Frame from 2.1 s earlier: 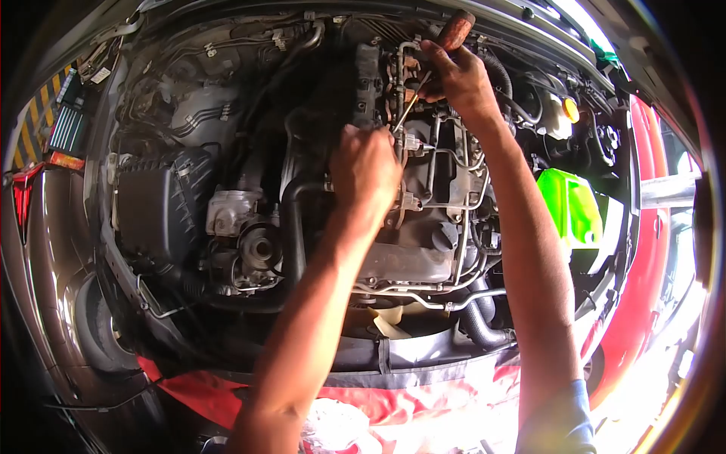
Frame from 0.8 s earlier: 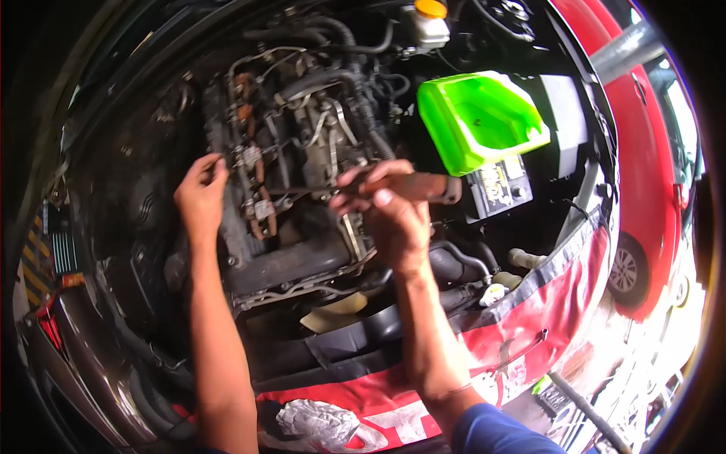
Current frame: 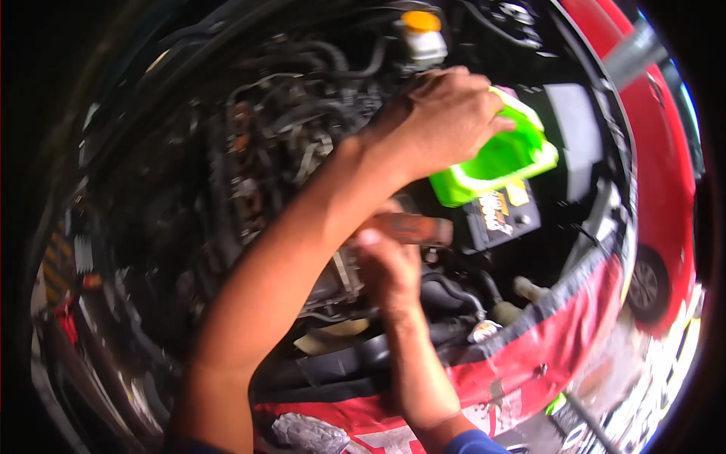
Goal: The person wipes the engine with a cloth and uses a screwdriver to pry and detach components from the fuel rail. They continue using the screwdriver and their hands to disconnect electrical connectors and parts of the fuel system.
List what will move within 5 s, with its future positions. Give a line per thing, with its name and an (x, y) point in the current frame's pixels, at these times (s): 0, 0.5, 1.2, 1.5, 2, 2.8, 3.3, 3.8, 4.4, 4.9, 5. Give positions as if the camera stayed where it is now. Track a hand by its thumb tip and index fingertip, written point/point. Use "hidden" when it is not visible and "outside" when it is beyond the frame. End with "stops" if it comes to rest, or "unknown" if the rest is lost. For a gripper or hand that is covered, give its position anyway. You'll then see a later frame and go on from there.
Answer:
orange-handled screwdriver: (391, 228) (367, 200) (383, 173) (382, 173) (372, 205) (339, 210) (311, 227) (221, 183) (239, 192) (248, 188) (247, 189)
stained white cloth: (310, 435) (310, 435) (263, 425) (283, 426) (264, 396) (293, 279) stops
left hand: (505, 128)/(488, 114) (269, 415)/(259, 403) outside (269, 422)/(233, 410) (243, 408)/(224, 390) (226, 155)/(220, 143) (224, 151)/(221, 143) (225, 146)/(222, 144) stops
right hand: (367, 234)/(360, 211) (447, 213)/(392, 208) (459, 190)/(437, 218) (456, 190)/(437, 220) (453, 210)/(395, 216) (336, 223)/(352, 193) (301, 243)/(316, 215) (210, 209)/(225, 171) (243, 218)/(253, 191) (254, 201)/(264, 191) (252, 201)/(262, 191)

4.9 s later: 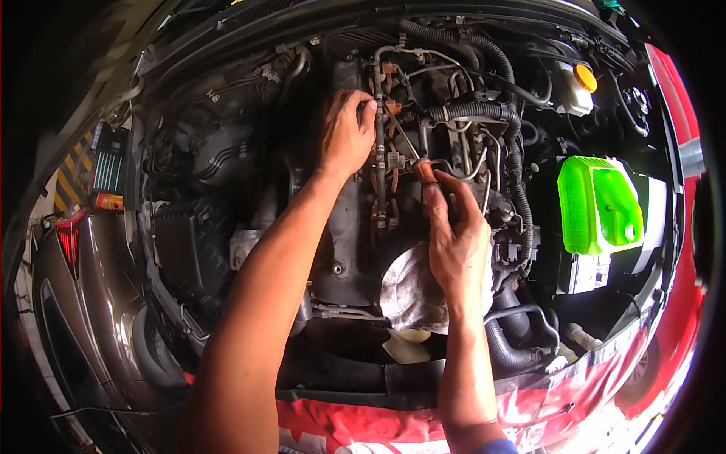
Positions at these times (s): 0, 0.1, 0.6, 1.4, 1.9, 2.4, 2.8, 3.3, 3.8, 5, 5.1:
orange-handled screwdriver: (423, 169) (422, 169) (420, 168) (431, 153) (441, 102) (409, 117) (379, 121) (401, 115) (434, 117) (559, 283) (554, 296)
left hand: (375, 102)/(369, 98) (374, 101)/(368, 98) (372, 101)/(367, 98) (367, 103)/(368, 98) (366, 105)/(366, 99) (363, 106)/(364, 100) (364, 107)/(364, 101) (362, 103)/(362, 99) (366, 105)/(365, 97) (363, 99)/(358, 91) (360, 99)/(355, 92)
right hand: (434, 189)/(437, 179) (431, 188)/(434, 178) (430, 192)/(433, 181) (443, 189)/(450, 172) (426, 97)/(448, 78) (387, 116)/(414, 100) (353, 125)/(381, 98) (378, 119)/(395, 95) (412, 112)/(437, 97) (589, 282)/(564, 252) (577, 290)/(549, 264)

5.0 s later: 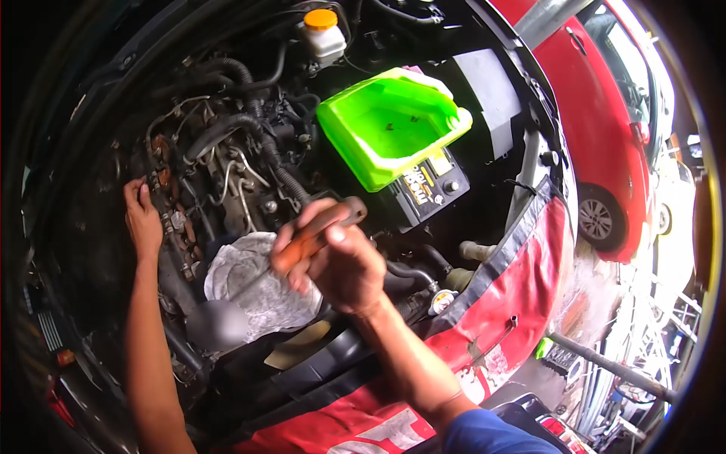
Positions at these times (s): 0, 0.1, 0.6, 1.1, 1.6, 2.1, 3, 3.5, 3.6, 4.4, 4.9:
orange-handled screwdriver: (297, 251) (291, 268) (309, 261) (265, 257) (276, 213) (275, 214) (277, 207) (208, 197) (157, 148) (149, 136) (165, 133)
stained white cloth: (261, 286) (261, 286) (261, 286) (261, 286) (269, 282) (196, 313) (249, 303) (228, 311) stops
left hand: (142, 184)/(140, 179) (142, 185)/(139, 181) (401, 107)/(404, 95) (437, 125)/(444, 98) (242, 296)/(196, 279) (127, 251)/(112, 237) (210, 290)/(188, 283) (201, 290)/(192, 297) (200, 289)/(190, 295) (134, 162)/(136, 153) (145, 154)/(144, 147)
right hand: (336, 227)/(298, 215) (311, 248)/(278, 239) (298, 236)/(277, 241) (291, 222)/(280, 224) (332, 214)/(306, 184) (330, 218)/(307, 187) (337, 213)/(307, 184) (213, 190)/(208, 166) (144, 135)/(155, 129) (140, 131)/(163, 110) (160, 119)/(181, 110)

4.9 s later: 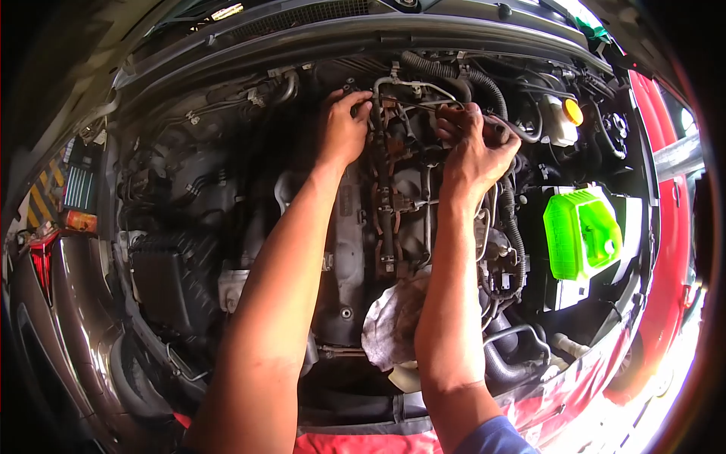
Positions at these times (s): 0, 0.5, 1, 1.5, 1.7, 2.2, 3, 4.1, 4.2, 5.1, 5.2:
orange-handled screwdriver: (459, 118) (460, 122) (460, 123) (461, 124) (462, 125) (461, 117) (453, 125) (399, 156) (393, 152) stops
right hand: (473, 104)/(487, 114) (474, 109)/(487, 118) (475, 111)/(484, 122) (480, 112)/(489, 122) (481, 113)/(487, 124) (475, 105)/(488, 112) (466, 117)/(477, 131) (396, 158)/(394, 140) (390, 164)/(395, 136) (400, 149)/(394, 136) (393, 158)/(396, 135)

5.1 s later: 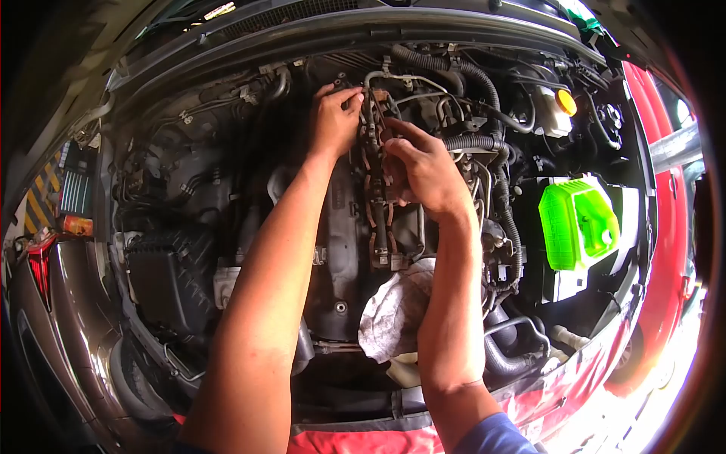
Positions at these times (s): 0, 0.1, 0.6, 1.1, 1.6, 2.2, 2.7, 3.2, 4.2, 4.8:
orange-handled screwdriver: (389, 141) (387, 139) (392, 147) (335, 156) (329, 151) (314, 142) (309, 141) (304, 137) (387, 135) (357, 141)
left hand: (362, 95)/(360, 88) (361, 94)/(360, 87) (355, 93)/(357, 86) (354, 92)/(355, 84) (353, 91)/(358, 90) (355, 116)/(357, 90) (351, 130)/(352, 94) (349, 129)/(355, 101) (357, 95)/(361, 88) (356, 95)/(359, 87)
right hand: (391, 140)/(385, 128) (384, 149)/(388, 127) (393, 129)/(379, 126) (336, 139)/(333, 136) (333, 132)/(330, 131) (322, 120)/(314, 125) (319, 120)/(311, 124) (312, 112)/(307, 119) (386, 107)/(358, 108) (361, 114)/(343, 116)

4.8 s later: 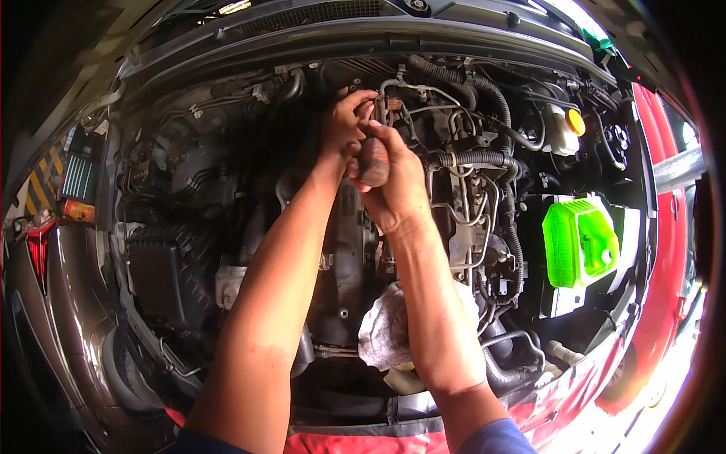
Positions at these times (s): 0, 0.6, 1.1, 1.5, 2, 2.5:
orange-handled screwdriver: (372, 150) (341, 136) (375, 150) (397, 155) (408, 156) (440, 149)
left hand: (371, 103)/(375, 95) (367, 121)/(369, 97) (377, 103)/(374, 94) (372, 102)/(372, 94) (376, 98)/(374, 94) (371, 101)/(363, 95)
right hand: (378, 123)/(359, 124) (356, 113)/(338, 114) (378, 121)/(366, 124) (396, 120)/(376, 124) (410, 126)/(383, 126) (450, 122)/(432, 112)

